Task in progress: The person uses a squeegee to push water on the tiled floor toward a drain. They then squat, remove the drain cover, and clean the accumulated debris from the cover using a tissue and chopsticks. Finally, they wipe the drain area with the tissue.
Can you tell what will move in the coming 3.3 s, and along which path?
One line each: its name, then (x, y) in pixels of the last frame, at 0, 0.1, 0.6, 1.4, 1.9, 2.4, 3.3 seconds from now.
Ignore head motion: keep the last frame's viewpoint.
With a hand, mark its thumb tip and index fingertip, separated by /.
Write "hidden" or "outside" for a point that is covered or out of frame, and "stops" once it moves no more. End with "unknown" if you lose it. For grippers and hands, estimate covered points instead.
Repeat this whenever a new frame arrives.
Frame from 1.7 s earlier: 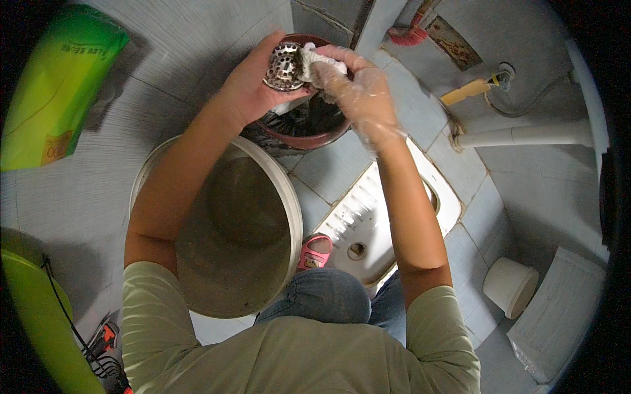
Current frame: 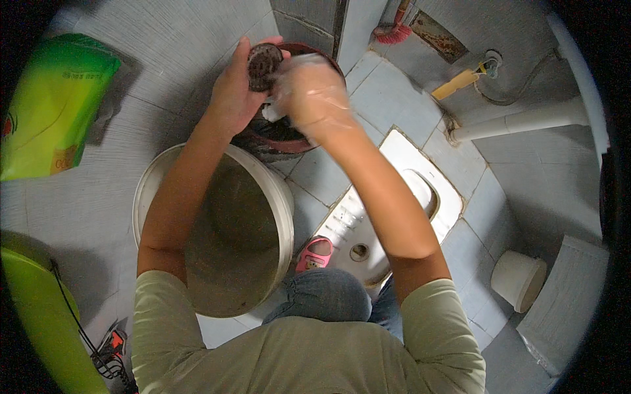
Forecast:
round metal drain cover: (264, 67) (262, 69) (266, 57) (246, 47) (252, 54) (291, 59) hidden
crumpled dirty white tissue: (283, 71) (291, 62) (285, 55) (305, 79) (297, 72) (379, 105) hidden
left hand: (240, 41)/(280, 43) (238, 41)/(278, 42) (236, 33)/(280, 32) (209, 23)/(261, 12) (246, 35)/(272, 33) (274, 22)/(323, 32) unknown
right hand: (281, 81)/(285, 68) (293, 69)/(294, 53) (285, 69)/(285, 58) (304, 80)/(299, 71) (305, 80)/(300, 68) (397, 95)/(373, 80) unknown

